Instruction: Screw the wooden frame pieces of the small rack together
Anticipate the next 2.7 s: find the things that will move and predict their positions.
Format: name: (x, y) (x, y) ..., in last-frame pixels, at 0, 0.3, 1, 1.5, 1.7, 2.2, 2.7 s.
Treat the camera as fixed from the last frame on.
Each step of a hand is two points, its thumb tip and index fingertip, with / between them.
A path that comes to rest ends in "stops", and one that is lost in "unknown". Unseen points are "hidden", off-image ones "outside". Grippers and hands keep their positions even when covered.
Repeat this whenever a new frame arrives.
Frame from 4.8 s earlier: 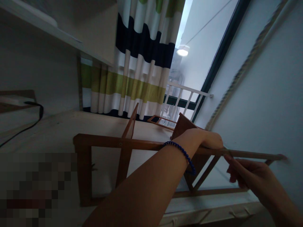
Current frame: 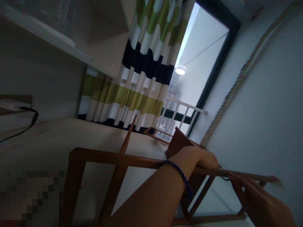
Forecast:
small metal hex key: (224, 176) (219, 183) (222, 167) (221, 165) (222, 167) (225, 168) (225, 163)
right hand: (238, 190)/(233, 177) (227, 207)/(214, 192) (221, 182)/(223, 178) (223, 171)/(223, 158) (226, 166)/(225, 156) (233, 163)/(231, 160) (227, 167)/(225, 179)

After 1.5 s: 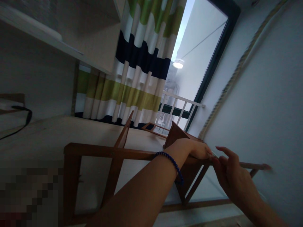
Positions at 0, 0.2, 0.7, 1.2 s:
right hand: (214, 160)/(216, 149) (218, 156)/(218, 147) (225, 153)/(223, 150) (219, 156)/(217, 167)

